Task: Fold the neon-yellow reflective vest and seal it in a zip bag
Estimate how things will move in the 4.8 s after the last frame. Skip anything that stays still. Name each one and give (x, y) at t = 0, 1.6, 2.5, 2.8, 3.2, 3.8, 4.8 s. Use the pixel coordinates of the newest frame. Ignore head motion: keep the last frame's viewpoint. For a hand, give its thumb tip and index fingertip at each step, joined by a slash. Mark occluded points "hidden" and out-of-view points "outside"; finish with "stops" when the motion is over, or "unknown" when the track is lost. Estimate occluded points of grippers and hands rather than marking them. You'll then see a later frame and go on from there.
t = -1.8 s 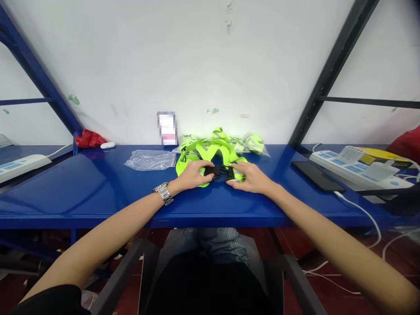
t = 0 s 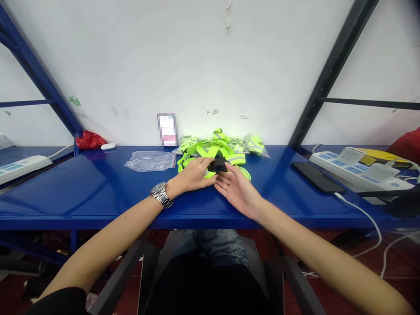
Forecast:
left hand: (215, 176)/(217, 162) (215, 187)/(211, 173) (204, 171)/(200, 159) (211, 165)/(212, 163) (231, 196)/(229, 180) (223, 184)/(226, 183) (213, 182)/(214, 182)
right hand: (224, 164)/(214, 168) (223, 188)/(226, 187) (228, 185)/(226, 188) (222, 185)/(221, 186) (219, 202)/(221, 194) (223, 197)/(219, 184) (220, 186)/(211, 178)

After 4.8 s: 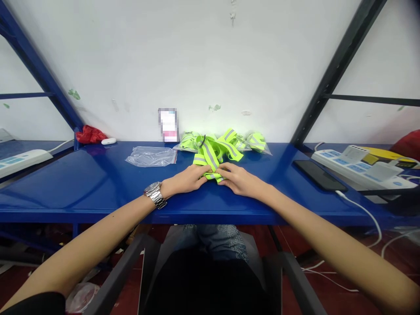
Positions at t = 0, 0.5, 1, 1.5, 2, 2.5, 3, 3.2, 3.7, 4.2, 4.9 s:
neon-yellow reflective vest: (214, 156) (216, 157) (220, 157) (219, 156) (223, 165) (222, 169) (227, 168) (227, 167) (224, 164) (219, 175) (221, 170)
left hand: (214, 178)/(215, 178) (215, 173)/(212, 178) (216, 180)/(211, 176) (210, 179)/(210, 179) (221, 175)/(217, 173) (220, 166)/(221, 166) (218, 170)/(220, 164) (223, 194)/(228, 174) (214, 181)/(224, 168) (220, 165)/(212, 171) (217, 177)/(215, 171)
right hand: (221, 182)/(212, 174) (224, 172)/(221, 174) (220, 169)/(225, 177) (223, 166)/(225, 171) (224, 175)/(226, 169) (222, 190)/(224, 162) (229, 177)/(237, 177) (229, 176)/(230, 176) (224, 184)/(221, 168) (225, 168)/(231, 178) (224, 183)/(223, 173)

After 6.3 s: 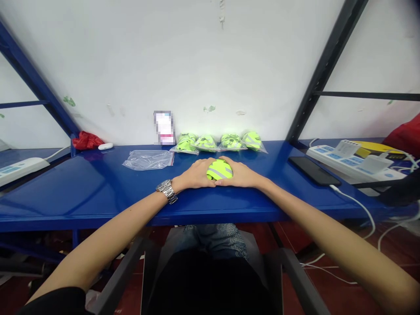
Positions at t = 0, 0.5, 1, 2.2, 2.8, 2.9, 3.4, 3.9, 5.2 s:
neon-yellow reflective vest: (220, 171) (220, 161) (222, 162) (218, 160) (197, 141) (196, 141) (205, 144) (205, 159) (221, 164)
left hand: (217, 184)/(218, 162) (222, 172)/(218, 156) (225, 173)/(225, 150) (224, 173)/(220, 144) (205, 145)/(196, 133) (206, 144)/(197, 133) (214, 151)/(201, 133) (210, 170)/(205, 144) (223, 176)/(227, 150)
right hand: (218, 184)/(217, 159) (222, 162)/(220, 151) (231, 150)/(224, 149) (224, 142)/(214, 145) (208, 150)/(201, 150) (207, 150)/(200, 149) (220, 142)/(210, 141) (213, 140)/(200, 144) (220, 146)/(214, 151)

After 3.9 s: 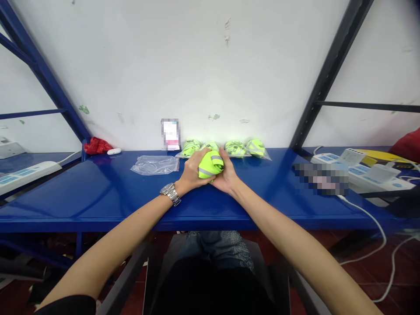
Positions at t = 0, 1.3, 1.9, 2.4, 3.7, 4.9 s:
neon-yellow reflective vest: (211, 164) (227, 170) (224, 156) (229, 166) (218, 174) (220, 168)
clear plastic zip bag: (156, 165) (156, 165) (156, 165) (156, 165) (156, 165) (173, 166)
left hand: (216, 175)/(211, 151) (228, 182)/(233, 156) (225, 163)/(227, 149) (236, 173)/(233, 155) (204, 158)/(199, 150) (197, 171)/(195, 175)
right hand: (219, 147)/(206, 151) (226, 153)/(220, 157) (221, 164)/(217, 163) (234, 158)/(228, 155) (222, 175)/(218, 163) (219, 172)/(223, 156)

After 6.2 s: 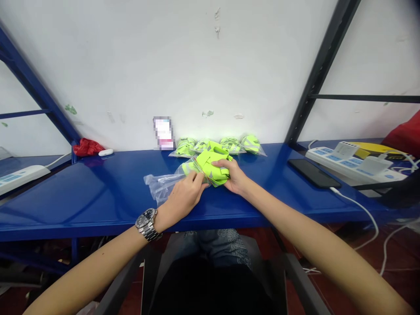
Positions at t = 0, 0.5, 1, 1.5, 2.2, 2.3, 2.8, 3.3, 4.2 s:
neon-yellow reflective vest: (211, 165) (208, 173) (210, 174) (206, 166) (203, 188) (203, 188) (205, 186) (206, 187) (210, 185)
clear plastic zip bag: (168, 183) (167, 179) (173, 174) (175, 164) (198, 168) (199, 168) (180, 172) (179, 171) (186, 168)
left hand: (208, 185)/(206, 184) (209, 196)/(195, 172) (210, 190)/(202, 169) (206, 181)/(203, 156) (202, 176)/(195, 179) (202, 175)/(194, 180) (200, 178)/(193, 186) (195, 184)/(188, 185) (199, 192)/(195, 191)
right hand: (214, 163)/(212, 155) (207, 176)/(204, 163) (208, 183)/(207, 171) (201, 179)/(203, 157) (213, 192)/(198, 185) (214, 191)/(199, 185) (216, 189)/(200, 182) (212, 200)/(198, 175) (212, 191)/(206, 176)

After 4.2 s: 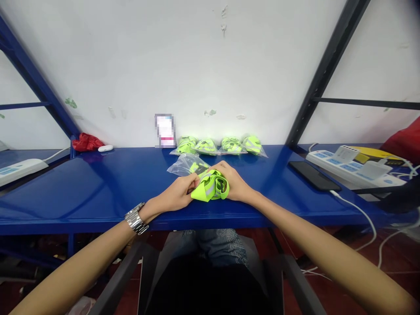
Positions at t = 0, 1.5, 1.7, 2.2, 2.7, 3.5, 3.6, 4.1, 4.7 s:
neon-yellow reflective vest: (210, 185) (208, 195) (201, 195) (198, 194) (209, 192) (205, 188) (205, 189) (210, 182) (212, 184)
clear plastic zip bag: (188, 166) (196, 166) (197, 164) (200, 163) (194, 164) (202, 165) (203, 165) (201, 167) (195, 165)
left hand: (199, 191)/(195, 190) (210, 178)/(199, 182) (208, 182)/(198, 183) (196, 169)/(190, 173) (211, 175)/(200, 180) (203, 166)/(194, 173) (205, 166)/(196, 174) (212, 166)/(199, 175) (219, 180)/(204, 183)
right hand: (212, 191)/(207, 175) (212, 175)/(219, 175) (208, 175)/(213, 175) (206, 181)/(211, 174) (207, 173)/(216, 173) (213, 228)/(203, 203) (210, 226)/(202, 206) (218, 185)/(213, 183) (216, 180)/(211, 172)

